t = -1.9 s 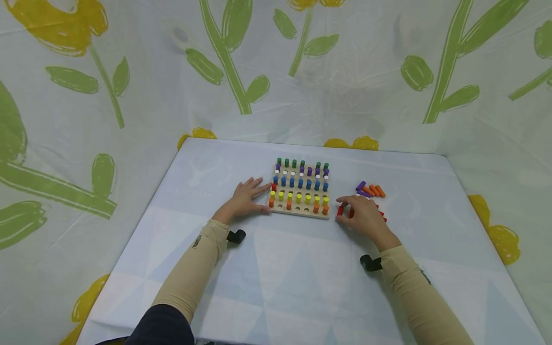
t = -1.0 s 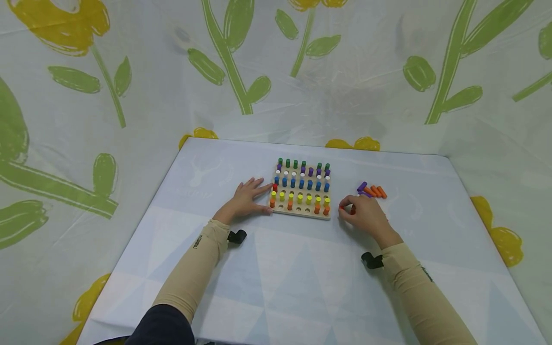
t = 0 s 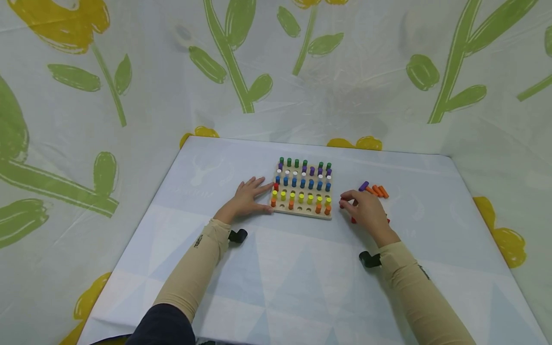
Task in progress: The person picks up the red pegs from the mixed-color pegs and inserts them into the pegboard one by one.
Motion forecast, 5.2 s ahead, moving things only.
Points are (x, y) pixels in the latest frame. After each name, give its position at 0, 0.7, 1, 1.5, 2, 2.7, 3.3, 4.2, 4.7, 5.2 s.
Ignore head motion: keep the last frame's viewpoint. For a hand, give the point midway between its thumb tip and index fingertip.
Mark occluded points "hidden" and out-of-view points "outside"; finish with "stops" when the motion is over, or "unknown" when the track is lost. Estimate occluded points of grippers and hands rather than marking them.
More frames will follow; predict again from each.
red wooden peg: (342, 203) (343, 204) (343, 204) (343, 203) (343, 203) (342, 199) (340, 198) (336, 194) (333, 192) (330, 190)
right hand: (340, 201) (341, 201) (341, 201) (342, 201) (342, 199) (341, 197) (339, 194) (336, 190) (333, 188) (330, 186)

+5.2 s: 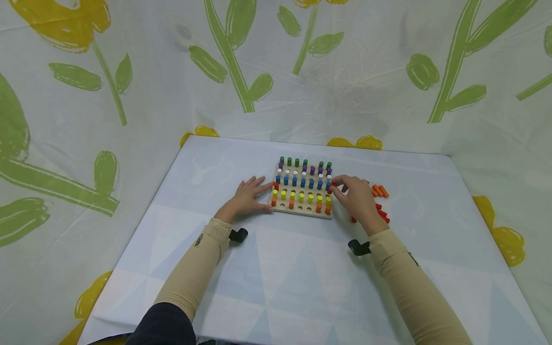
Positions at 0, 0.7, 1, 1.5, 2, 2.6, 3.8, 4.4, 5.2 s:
red wooden peg: (330, 190) (326, 189) (322, 188) (319, 188) (315, 187) (312, 187) (303, 186) (298, 185) (293, 185)
right hand: (331, 185) (325, 184) (322, 184) (319, 185) (314, 184) (311, 184) (301, 182) (296, 183) (291, 183)

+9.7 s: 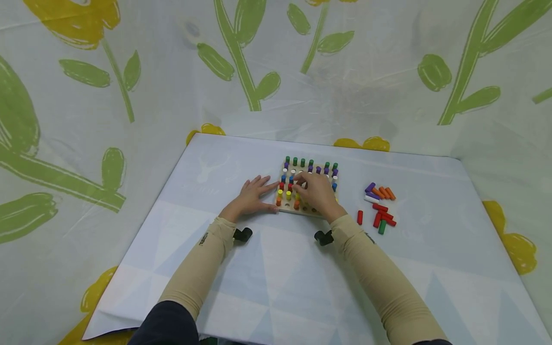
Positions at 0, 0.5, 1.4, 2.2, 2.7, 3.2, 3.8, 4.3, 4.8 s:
right hand: (292, 185) (294, 184) (299, 184) (303, 185) (305, 186) (309, 186) (312, 186) (316, 187) (319, 188)

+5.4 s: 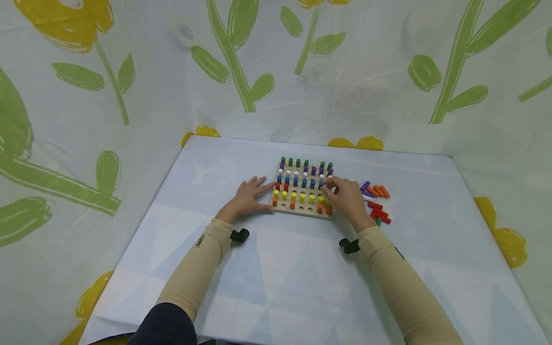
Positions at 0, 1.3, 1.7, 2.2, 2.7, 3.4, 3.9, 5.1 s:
right hand: (321, 187) (338, 193) (341, 197) (345, 204) (348, 207) (350, 216) stops

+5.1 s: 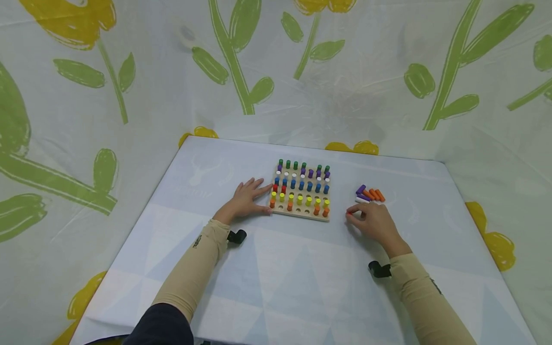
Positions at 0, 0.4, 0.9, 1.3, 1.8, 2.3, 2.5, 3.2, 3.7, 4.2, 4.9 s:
red wooden peg: (350, 214) (349, 211) (347, 210) (348, 208) (347, 208) (346, 206) (345, 205) (343, 202) (339, 199) (336, 197) (331, 195)
right hand: (346, 216) (346, 211) (345, 209) (345, 208) (346, 207) (346, 204) (346, 202) (343, 199) (339, 196) (336, 194) (331, 192)

